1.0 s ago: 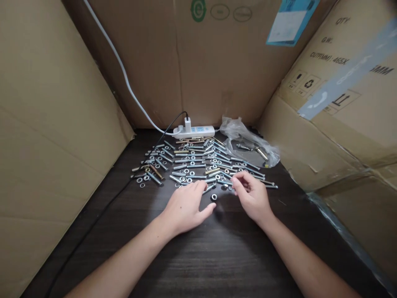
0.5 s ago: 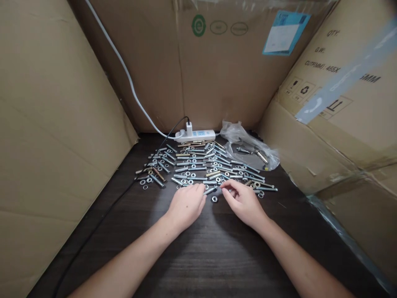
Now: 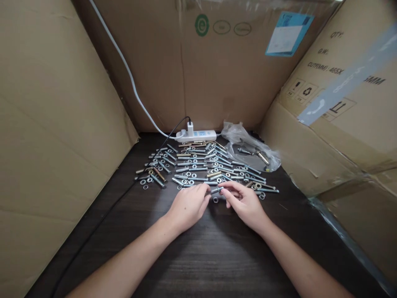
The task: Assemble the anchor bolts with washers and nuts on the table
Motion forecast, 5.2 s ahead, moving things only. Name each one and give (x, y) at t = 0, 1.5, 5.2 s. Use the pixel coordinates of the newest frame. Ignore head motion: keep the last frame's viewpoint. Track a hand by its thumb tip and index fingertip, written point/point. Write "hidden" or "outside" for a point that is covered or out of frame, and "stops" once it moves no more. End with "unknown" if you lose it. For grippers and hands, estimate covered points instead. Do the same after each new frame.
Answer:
silver anchor bolt: (213, 191) (198, 184) (201, 191)
left hand: (209, 196)/(211, 195) (199, 184)/(200, 188) (207, 191)/(209, 194)
right hand: (222, 191)/(218, 188) (227, 180)/(224, 180) unknown

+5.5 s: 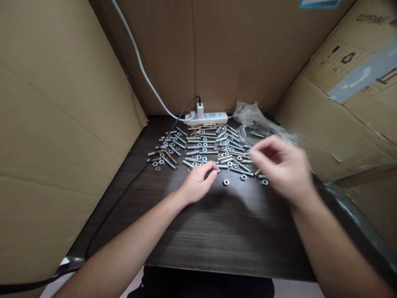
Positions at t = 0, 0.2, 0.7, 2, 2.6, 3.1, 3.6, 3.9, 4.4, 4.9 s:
silver anchor bolt: (211, 171) (213, 169) (215, 168) (214, 172) (216, 177) (216, 177) (217, 176) (216, 177) (215, 177) (221, 183)
silver hex nut: (226, 182) (226, 182) (226, 182) (221, 171) (224, 177) (222, 175) (224, 176) (223, 174) (222, 175) (228, 183)
silver flat washer: hidden hidden hidden (217, 172) (220, 176) (219, 176) (220, 176) (220, 175) (219, 175) (225, 183)
thin spring washer: hidden (221, 170) (220, 169) (218, 172) (221, 176) (221, 176) (221, 176) (221, 175) (220, 175) (226, 183)
left hand: (218, 172)/(219, 175) (217, 171)/(219, 174) (215, 168)/(223, 169) (220, 175)/(218, 173) (222, 182)/(221, 177) (221, 182)/(220, 178) (221, 181)/(220, 177) (221, 181)/(220, 178) (222, 181)/(220, 178) (224, 189)/(225, 185)

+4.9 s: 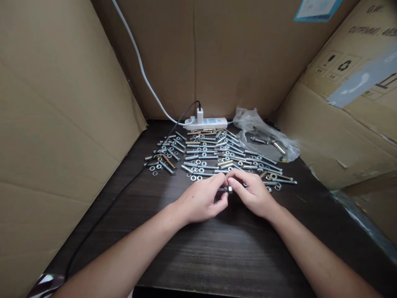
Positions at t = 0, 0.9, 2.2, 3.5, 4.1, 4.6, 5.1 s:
right hand: (228, 181)/(227, 187) (227, 189)/(224, 181) (225, 188)/(225, 192) (224, 187)/(227, 195) (224, 185)/(225, 194) (226, 183)/(230, 195) (225, 183)/(230, 195)

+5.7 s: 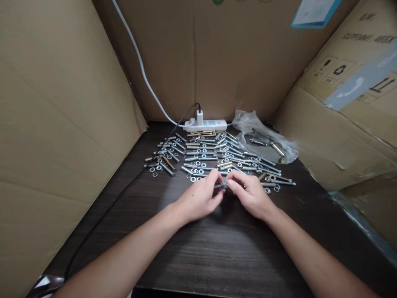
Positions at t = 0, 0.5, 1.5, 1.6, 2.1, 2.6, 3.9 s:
silver anchor bolt: (219, 186) (219, 187) (218, 188) (219, 188) (218, 188) (225, 177) (255, 141)
silver hex nut: (225, 185) (225, 185) (223, 186) (224, 186) (228, 181) (231, 175) (260, 141)
left hand: (223, 193)/(223, 186) (222, 193)/(222, 187) (223, 194)/(222, 189) (223, 195)/(222, 190) (223, 194)/(221, 189) (215, 173)/(215, 187) (220, 182)/(218, 192)
right hand: (227, 182)/(229, 191) (226, 185)/(226, 187) (223, 186)/(226, 194) (223, 186)/(226, 195) (222, 188)/(228, 197) (233, 176)/(237, 188) (259, 143)/(264, 144)

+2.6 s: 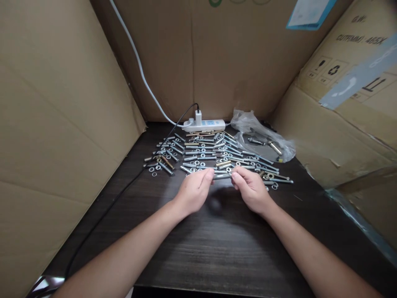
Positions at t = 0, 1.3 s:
silver anchor bolt: (223, 175) (254, 141)
silver hex nut: (230, 174) (259, 140)
left hand: (214, 172)/(214, 186) (218, 181)/(217, 191)
right hand: (232, 174)/(236, 186) (258, 142)/(262, 143)

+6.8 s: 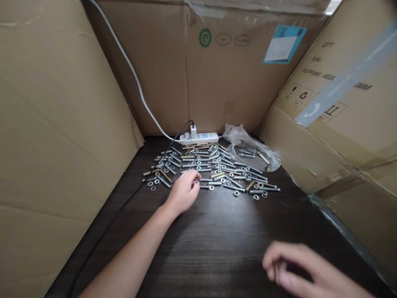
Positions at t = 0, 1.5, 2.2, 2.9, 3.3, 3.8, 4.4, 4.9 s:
left hand: (195, 183)/(200, 183) (197, 180)/(202, 176) (203, 185)/(212, 178) (189, 182)/(194, 184) (183, 187)/(188, 189) (192, 181)/(191, 186) (190, 189)/(191, 189) (189, 194)/(190, 192)
right hand: (275, 247)/(266, 251) (215, 191)/(212, 188) stops

